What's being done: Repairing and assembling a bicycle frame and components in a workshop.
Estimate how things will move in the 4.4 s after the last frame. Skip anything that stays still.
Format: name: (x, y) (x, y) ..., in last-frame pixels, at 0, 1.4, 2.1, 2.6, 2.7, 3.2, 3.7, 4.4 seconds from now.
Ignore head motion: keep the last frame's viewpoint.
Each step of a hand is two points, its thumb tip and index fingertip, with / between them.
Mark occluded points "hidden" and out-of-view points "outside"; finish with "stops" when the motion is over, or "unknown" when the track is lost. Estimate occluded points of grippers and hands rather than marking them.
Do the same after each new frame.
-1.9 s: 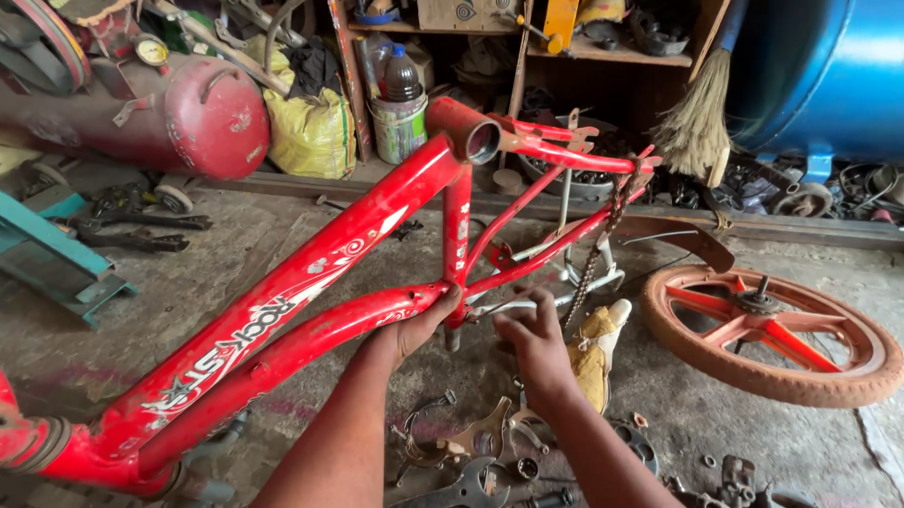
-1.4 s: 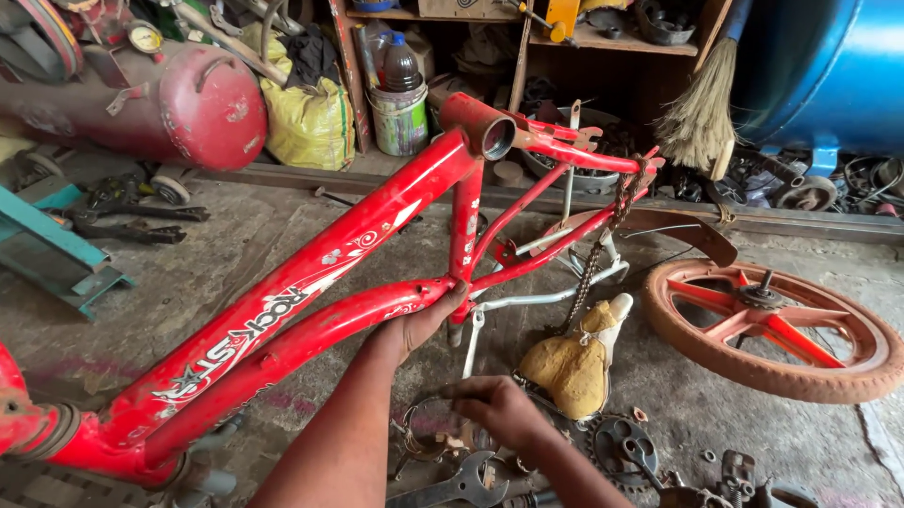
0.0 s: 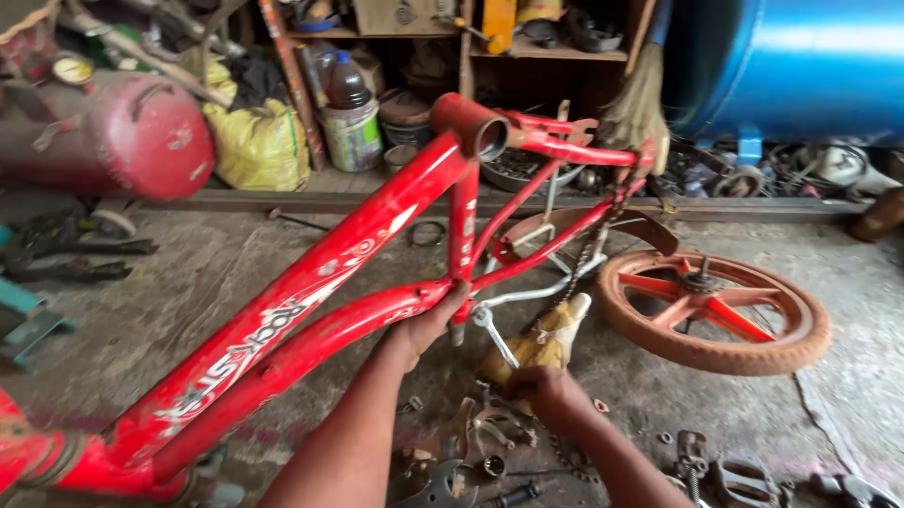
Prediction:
red bicycle frame: (346, 260) (242, 233) (195, 229) (187, 234) (192, 229) (183, 235) stops
silver combination wrench: (499, 340) (482, 265) (432, 322) (479, 251) (472, 256) (456, 309) (472, 289) (480, 270)
left hand: (461, 288)/(468, 297) (391, 247)/(413, 244) (373, 240)/(387, 239) (374, 240)/(388, 237) (375, 239)/(384, 235) (367, 244)/(381, 240) stops
right hand: (529, 390)/(511, 390) (534, 257)/(530, 254) (427, 400)/(420, 386) (520, 214)/(513, 204) (483, 222)/(474, 206) (476, 377)/(464, 372) (446, 297)/(434, 287) (517, 265)/(500, 259)

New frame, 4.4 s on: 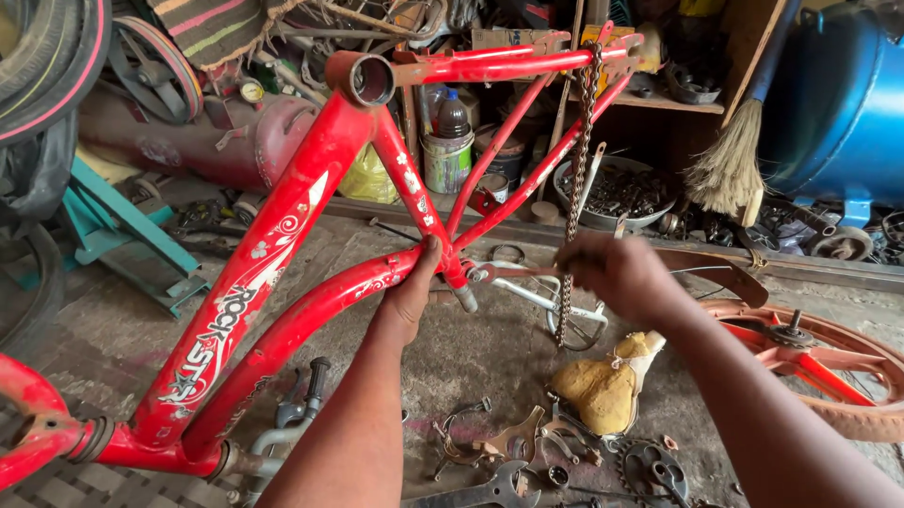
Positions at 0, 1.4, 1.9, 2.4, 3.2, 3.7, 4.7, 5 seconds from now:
silver combination wrench: (525, 271) (532, 432) stops
right hand: (570, 281)/(554, 272) (479, 266)/(488, 282) (489, 270)/(480, 284) (492, 269)/(480, 277) (481, 271)/(471, 290) (472, 271)/(467, 287) (469, 272)/(467, 293) (477, 270)/(474, 279)

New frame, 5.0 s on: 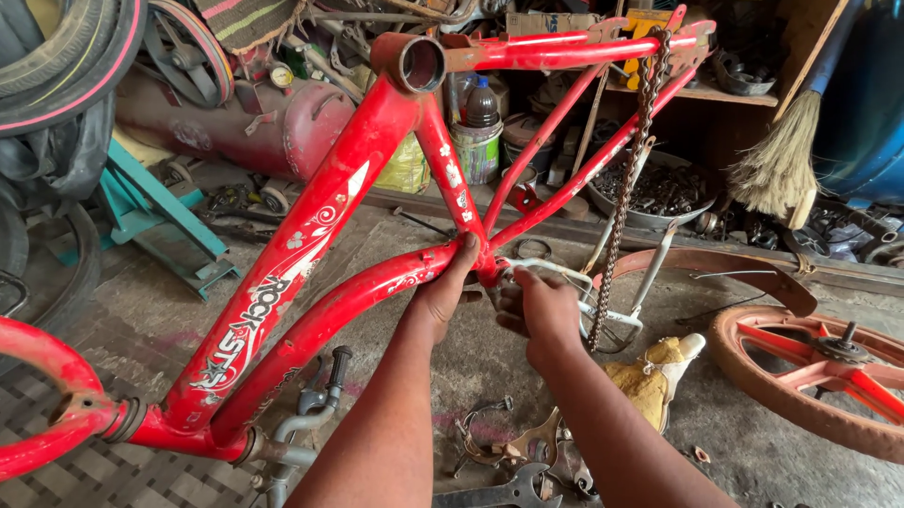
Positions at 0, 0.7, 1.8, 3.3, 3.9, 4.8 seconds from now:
left hand: (470, 240)/(481, 246) (468, 240)/(470, 239) (472, 240)/(480, 245) (469, 237)/(488, 245) (489, 255)/(501, 255) (484, 252)/(492, 247)
right hand: (516, 269)/(512, 279) (512, 271)/(508, 281) (507, 275)/(516, 281) (508, 277)/(516, 265) (512, 276)/(515, 265) (535, 278)/(534, 280)

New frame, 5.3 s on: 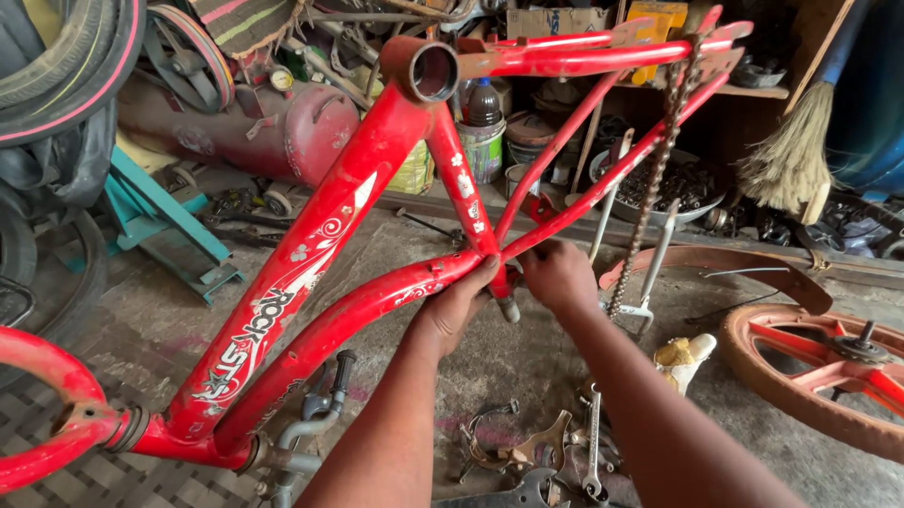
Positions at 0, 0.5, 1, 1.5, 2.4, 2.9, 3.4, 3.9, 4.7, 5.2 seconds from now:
red bicycle frame: (333, 222) (330, 232) (339, 228) (331, 225) (310, 230) (423, 234) (477, 282) (471, 303) (507, 268) (455, 261)
silver rear carrier rack: (624, 282) (628, 282) (644, 276) (641, 277) (763, 223) (781, 213) stops
left hand: (494, 259)/(504, 254) (495, 270)/(510, 264) (494, 268)/(502, 266) (488, 261)/(496, 263) (478, 258)/(486, 258) (497, 278)/(501, 279) (479, 308)/(469, 318) (497, 308)/(496, 329) (476, 314)/(474, 307) (452, 301)/(464, 334)
right hand: (522, 247)/(530, 248) (506, 263)/(526, 237) (586, 229)/(577, 246) (662, 220)/(678, 198) (677, 212)/(677, 214) (615, 166)/(608, 182) (633, 227)/(623, 237) (521, 271)/(506, 248) (373, 258)/(375, 208) (558, 243)/(540, 250)

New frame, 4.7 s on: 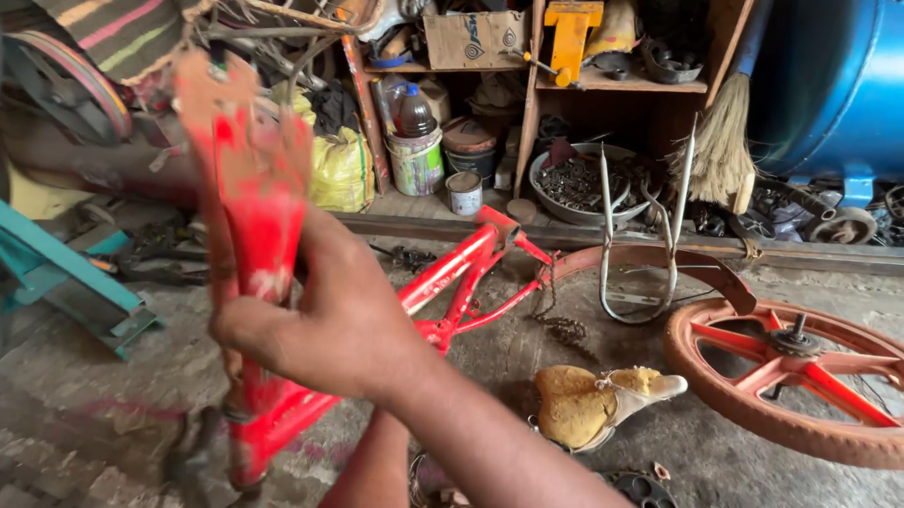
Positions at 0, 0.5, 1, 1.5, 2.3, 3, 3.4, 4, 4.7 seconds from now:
red bicycle frame: (424, 289) (386, 276) (383, 270) stops
small metal bolt with nut: hidden hidden (531, 274) (535, 260) (532, 258) (540, 257) (512, 237) (529, 241) (528, 240)
left hand: (411, 330)/(411, 321) (387, 318)/(406, 348) (526, 286)/(538, 260) (520, 255)/(517, 267) (519, 251)/(513, 276) (529, 251)/(523, 277) (499, 236)/(501, 262) (512, 236)/(513, 257) (515, 234)/(506, 245)
right hand: (227, 323)/(237, 260) (477, 256)/(462, 263) (534, 286)/(532, 244) (569, 258)/(572, 242) (570, 244)/(579, 230) (562, 241)/(568, 230) (570, 265)/(565, 258) (547, 250)/(547, 229) (546, 238)/(535, 239)

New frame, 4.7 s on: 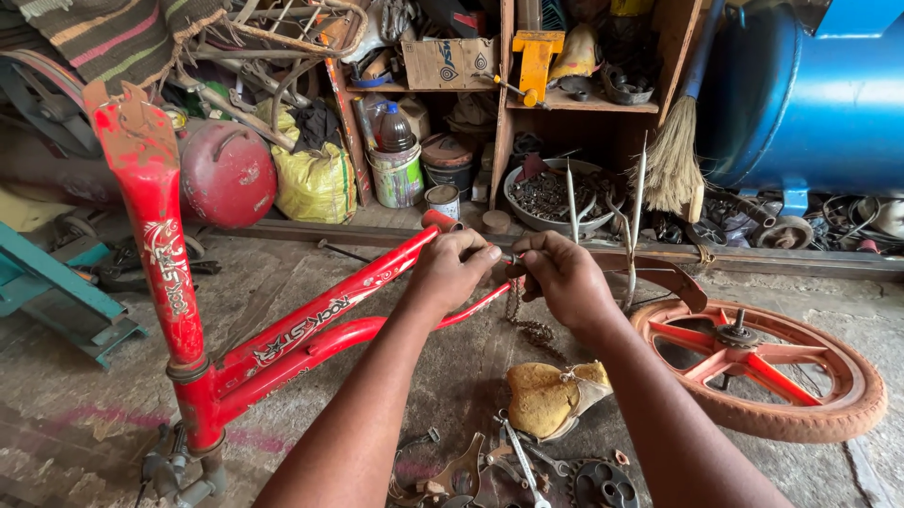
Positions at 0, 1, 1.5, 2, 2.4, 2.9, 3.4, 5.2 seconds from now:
small metal bolt with nut: (508, 257) (516, 246) (517, 247) (516, 266) (508, 311) hidden hidden hidden
left hand: (497, 251)/(488, 262) (502, 238)/(493, 243) (505, 236)/(504, 245) (507, 255)/(501, 268) (498, 314)/(490, 325) (439, 323)/(421, 280) (226, 114)/(97, 65) (238, 208)/(217, 217)
right hand: (525, 255)/(515, 256) (550, 231)/(528, 235) (537, 239)/(526, 263) (527, 254)/(523, 269) (516, 304)/(515, 325) (496, 356)/(500, 357) (426, 322)/(422, 323) unknown

